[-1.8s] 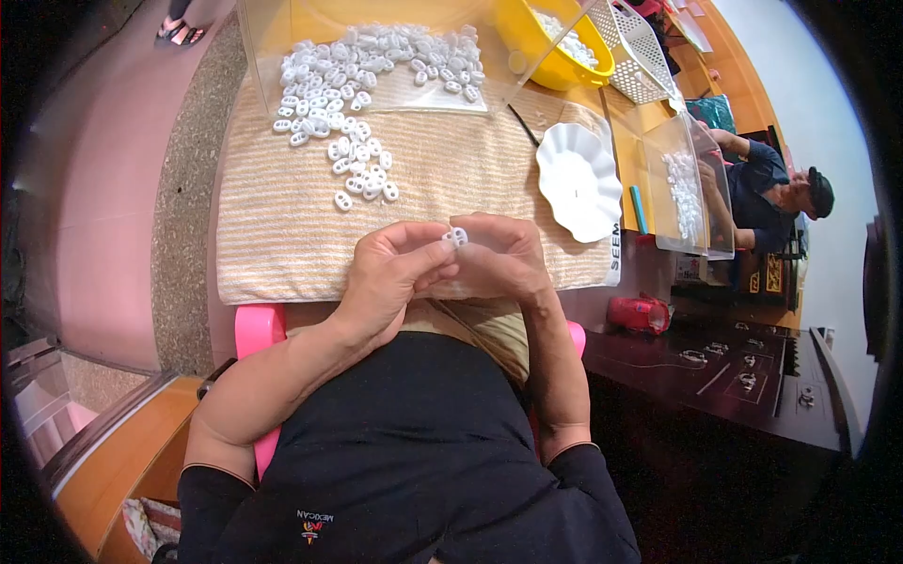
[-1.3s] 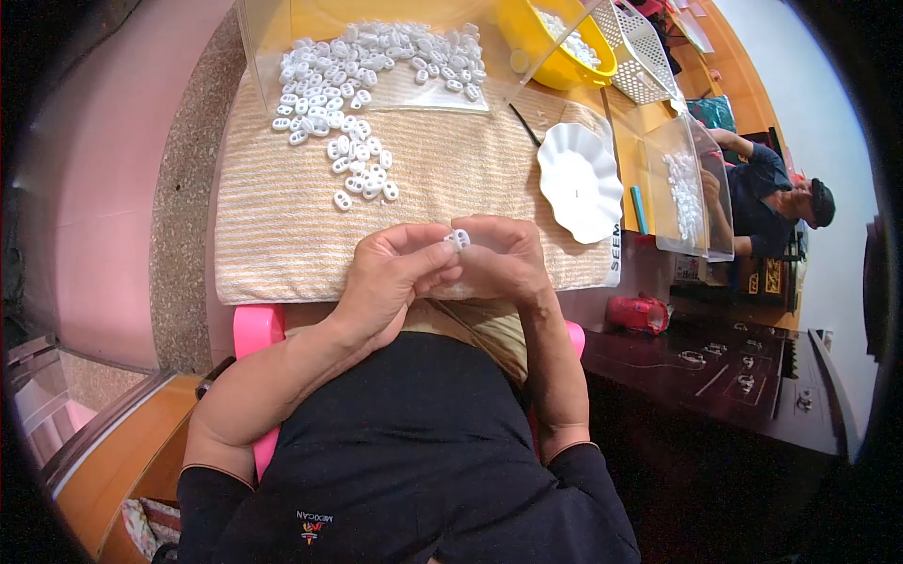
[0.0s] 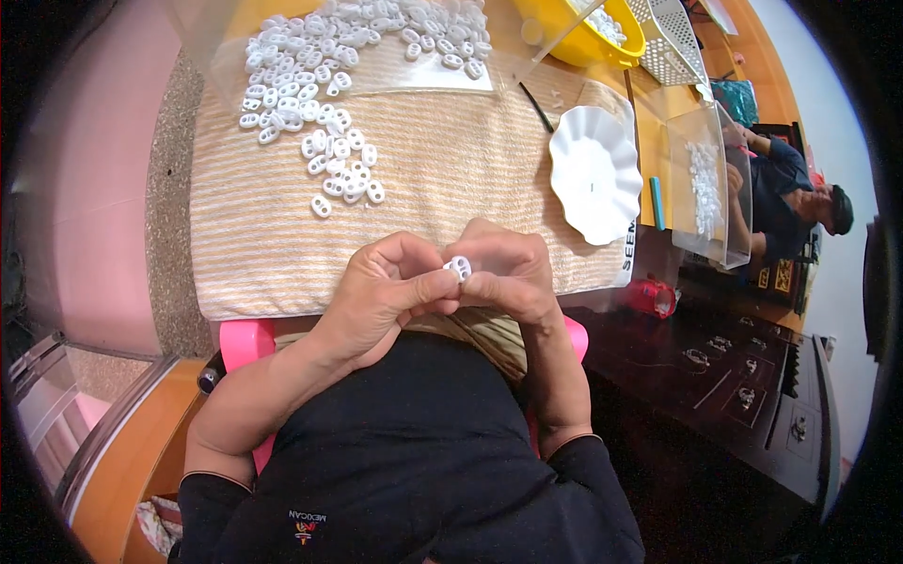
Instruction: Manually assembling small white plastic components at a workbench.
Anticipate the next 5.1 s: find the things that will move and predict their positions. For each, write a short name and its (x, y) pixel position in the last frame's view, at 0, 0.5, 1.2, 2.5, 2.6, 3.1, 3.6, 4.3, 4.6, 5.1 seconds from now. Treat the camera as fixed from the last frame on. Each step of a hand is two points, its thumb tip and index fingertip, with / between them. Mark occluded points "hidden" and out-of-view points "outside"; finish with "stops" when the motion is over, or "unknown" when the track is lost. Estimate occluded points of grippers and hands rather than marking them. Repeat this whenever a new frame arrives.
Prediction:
left hand: (449, 273)/(440, 268) (447, 289)/(438, 282) (449, 287)/(440, 281) (447, 271)/(445, 270) (448, 268)/(447, 267) (454, 273)/(454, 273) (463, 283)/(462, 281) stops
right hand: (460, 282)/(449, 251) (461, 303)/(449, 271) (454, 298)/(448, 273) (665, 56)/(663, 38) (631, 60)/(631, 44) (460, 109)/(465, 90) (399, 175)/(384, 161) (386, 179)/(371, 162) (402, 186)/(393, 175) (423, 87)/(422, 67)

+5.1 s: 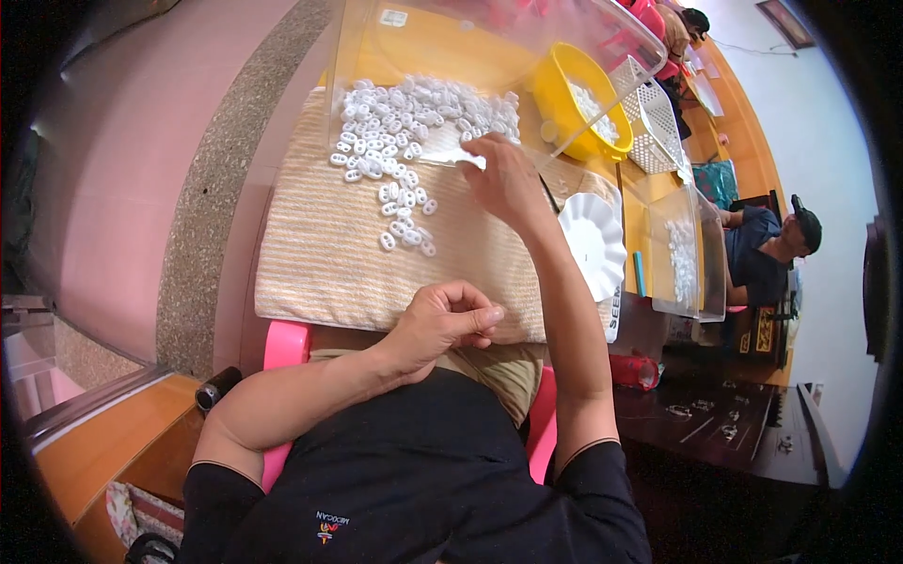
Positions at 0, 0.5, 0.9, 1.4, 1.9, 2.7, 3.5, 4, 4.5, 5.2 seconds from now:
right hand: (470, 166)/(469, 150) (468, 130)/(468, 127) (469, 133)/(468, 129) (457, 126)/(459, 125) (450, 135)/(453, 134) (466, 131)/(465, 122) (472, 136)/(464, 132) (457, 126)/(456, 122) (461, 129)/(453, 123) (477, 268)/(475, 253)

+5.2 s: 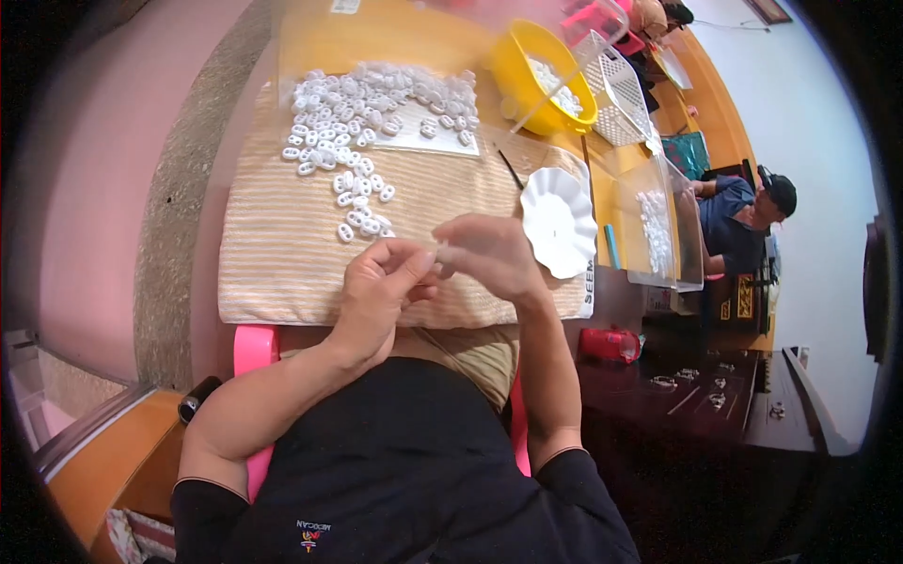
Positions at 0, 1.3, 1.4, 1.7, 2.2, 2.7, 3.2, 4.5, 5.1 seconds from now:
small white plastic plunger insert: (442, 254) (448, 283) (447, 283) (450, 284) (447, 282) stops
tiny metal spring: hidden (561, 235) (560, 235) (551, 239) (535, 245) (518, 253) (458, 277) hidden hidden
left hand: (424, 254)/(426, 253) (439, 281)/(437, 274) (438, 281)/(436, 275) (440, 285)/(442, 275) (440, 285)/(442, 272) (441, 284)/(444, 272) (445, 284)/(445, 274) (442, 290)/(442, 281) (442, 283)/(445, 273)
right hand: (440, 253)/(437, 237) (498, 267)/(503, 254) (515, 256)/(520, 243) (563, 233)/(564, 221) (559, 234)/(555, 229) (514, 259)/(512, 252) (461, 278)/(455, 274) (449, 284)/(444, 286) (457, 278)/(446, 276)

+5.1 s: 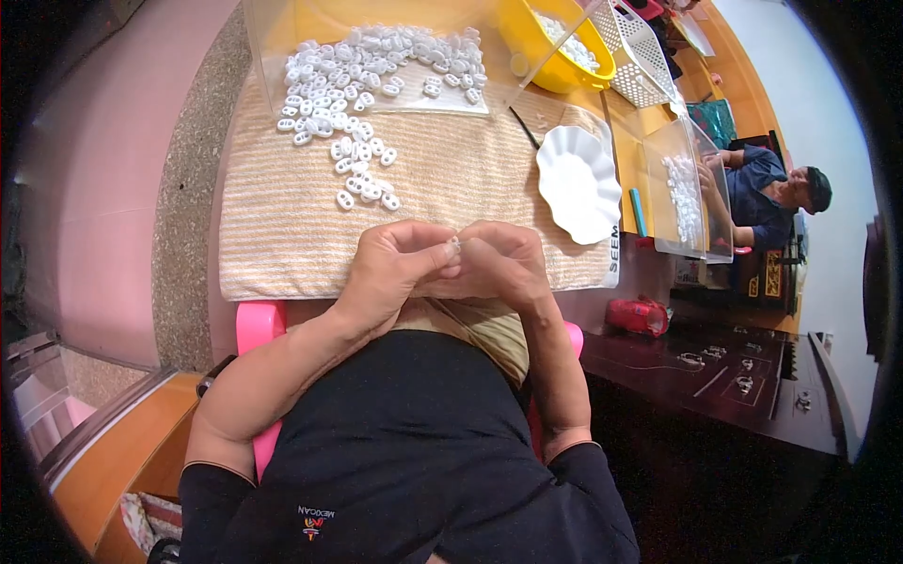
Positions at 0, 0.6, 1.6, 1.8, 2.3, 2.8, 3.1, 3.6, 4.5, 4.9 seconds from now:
white oval two-hole cord lock: (473, 96) (473, 96) (473, 96) (475, 96) (450, 141) (446, 154) (450, 161) (464, 190) (463, 224) (460, 226)
right hand: (468, 244)/(457, 242) (464, 242)/(457, 246) (486, 150)/(482, 143) (478, 124)/(485, 100) (486, 139)/(485, 129) (452, 152)/(455, 141) (455, 169)/(455, 157) (476, 200)/(470, 186) (465, 236)/(457, 212) (464, 237)/(455, 212)

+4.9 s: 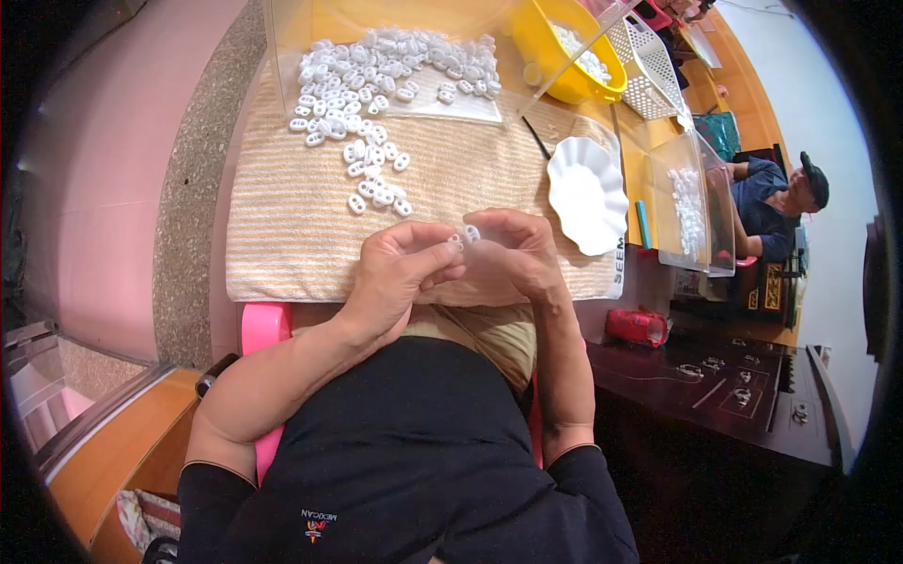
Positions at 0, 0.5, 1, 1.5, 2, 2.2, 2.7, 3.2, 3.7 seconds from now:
white oval two-hole cord lock: (471, 234) (469, 239) (469, 243) (471, 244) (475, 249) (475, 250) (477, 269) (481, 260) hidden
right hand: (475, 245)/(467, 219) (471, 251)/(463, 227) (471, 252)/(463, 230) (474, 254)/(465, 229) (478, 264)/(468, 237) (478, 266)/(470, 246) (481, 289)/(472, 263) (480, 277)/(473, 258) (602, 167)/(600, 151)

